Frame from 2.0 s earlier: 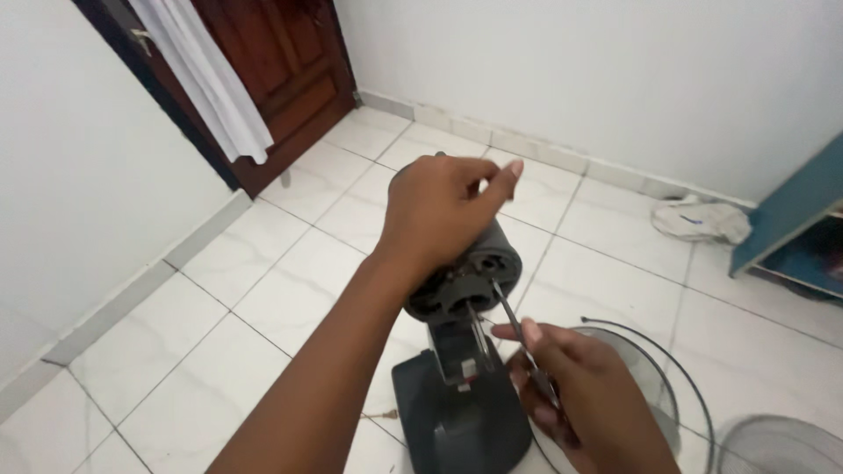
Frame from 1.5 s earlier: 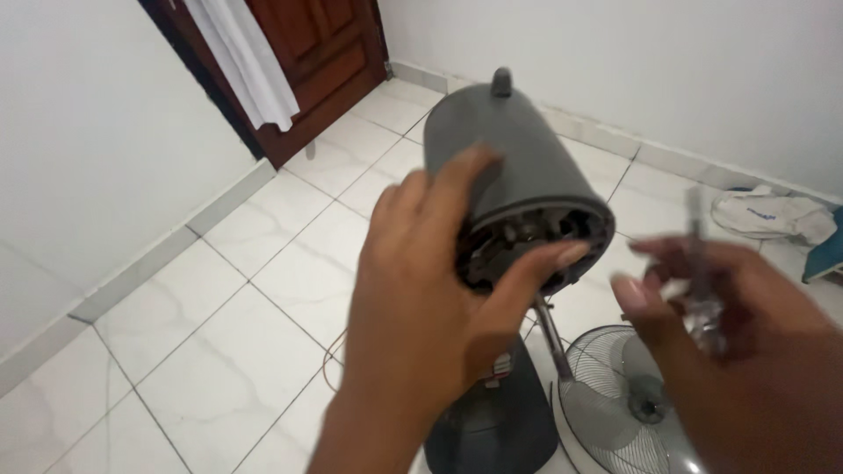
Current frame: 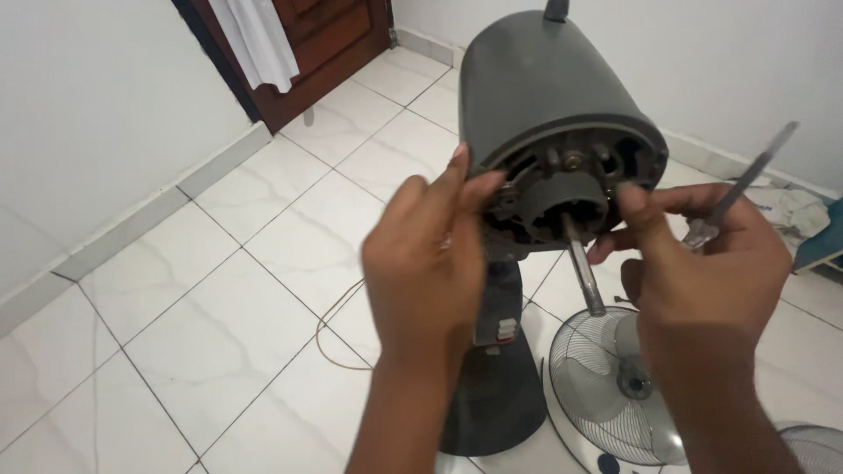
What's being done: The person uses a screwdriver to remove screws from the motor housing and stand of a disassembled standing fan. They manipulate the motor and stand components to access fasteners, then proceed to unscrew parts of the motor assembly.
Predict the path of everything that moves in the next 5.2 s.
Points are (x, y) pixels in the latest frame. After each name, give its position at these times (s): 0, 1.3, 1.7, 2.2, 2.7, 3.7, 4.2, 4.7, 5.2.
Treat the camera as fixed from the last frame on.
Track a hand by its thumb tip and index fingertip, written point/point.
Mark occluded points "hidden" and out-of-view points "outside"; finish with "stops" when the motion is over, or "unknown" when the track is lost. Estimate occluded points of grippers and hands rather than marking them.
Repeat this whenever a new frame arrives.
screwdriver with clear handle: (724, 207) (685, 194) (603, 285) (565, 277) (631, 160) (716, 182) (710, 188) (644, 225) (635, 209)
dark gray standing fan with motor housing: (556, 132) (556, 123) (542, 132) (532, 108) (543, 100) (565, 137) (558, 134) (552, 115) (495, 139)
left hand: (487, 179)/(469, 158) (453, 208)/(453, 220) (469, 283)/(473, 213) (468, 274)/(490, 205) (509, 196)/(483, 218) (503, 136)/(464, 128) (449, 156)/(443, 158) (487, 211)/(446, 236) (464, 251)/(428, 235)
right hand: (629, 192)/(652, 203) (616, 201)/(627, 202) (598, 274)/(597, 197) (574, 279)/(552, 190) (548, 190)/(571, 165) (634, 188)/(646, 118) (635, 173)/(633, 127) (587, 226)/(601, 177) (549, 242)/(572, 220)

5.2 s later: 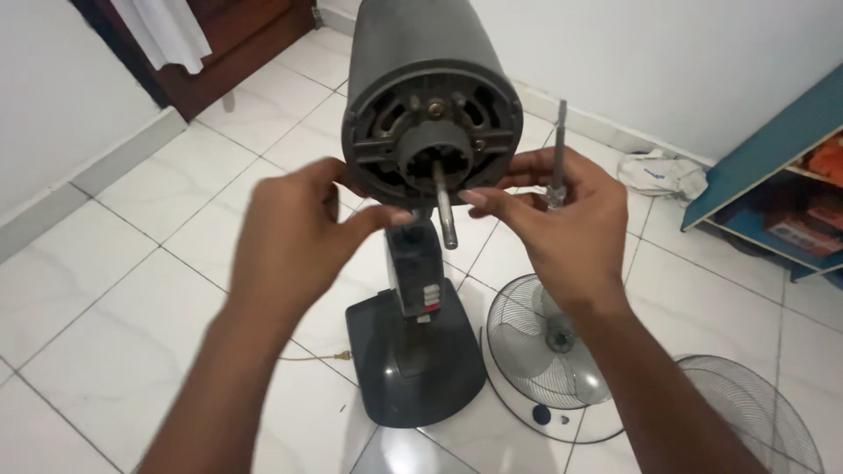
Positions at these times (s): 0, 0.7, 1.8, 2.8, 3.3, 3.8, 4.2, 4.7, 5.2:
screwdriver with clear handle: (558, 169) (650, 109) (602, 50) (576, 167) (595, 242) (626, 368) (558, 406) (491, 373) (496, 299)
dark gray standing fan with motor housing: (429, 99) (488, 99) (481, 76) (504, 30) stops
left hand: (398, 211)/(363, 197) (481, 124)/(406, 93) (505, 75)/(462, 17) (390, 160)/(390, 173) (417, 382)/(433, 378) (556, 154)/(584, 183) (534, 230)/(563, 254) (507, 214)/(524, 231) (482, 177)/(505, 197)
right hand: (480, 202)/(502, 180) (567, 131)/(575, 85) (518, 61)/(539, 2) (515, 175)/(511, 179) (578, 351)/(566, 334) (645, 408)/(624, 336) (566, 458)/(564, 389) (504, 379)/(509, 383) (506, 317)/(521, 290)

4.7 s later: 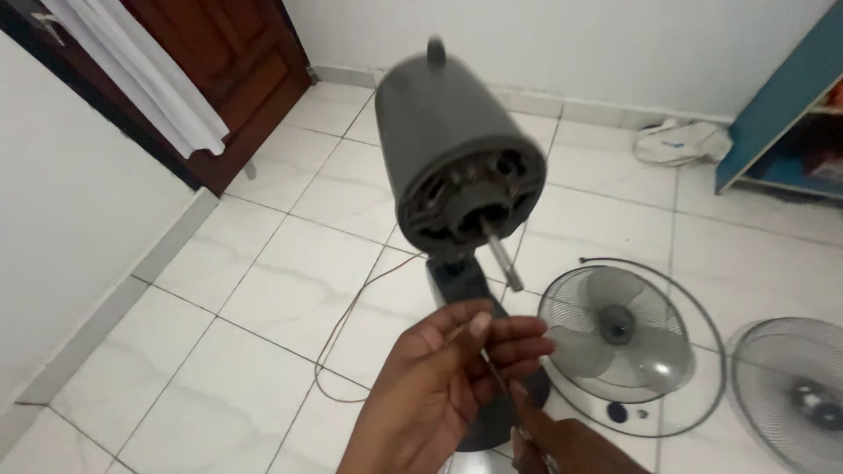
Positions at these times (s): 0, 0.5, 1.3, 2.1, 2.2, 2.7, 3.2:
screwdriver with clear handle: (514, 411) (496, 354) (472, 321) (465, 316) (467, 316) (459, 306) (453, 301)
left hand: (475, 308)/(495, 311) (458, 273)/(481, 280) (436, 245)/(426, 246) (436, 245)/(442, 245) (436, 246)/(444, 243) (430, 241)/(433, 237) (423, 232)/(431, 234)
right hand: (524, 415)/(532, 417) (505, 369)/(516, 342) (468, 338)/(471, 296) (459, 331)/(464, 288) (459, 326)/(463, 282) (454, 318)/(458, 278) (449, 316)/(453, 269)

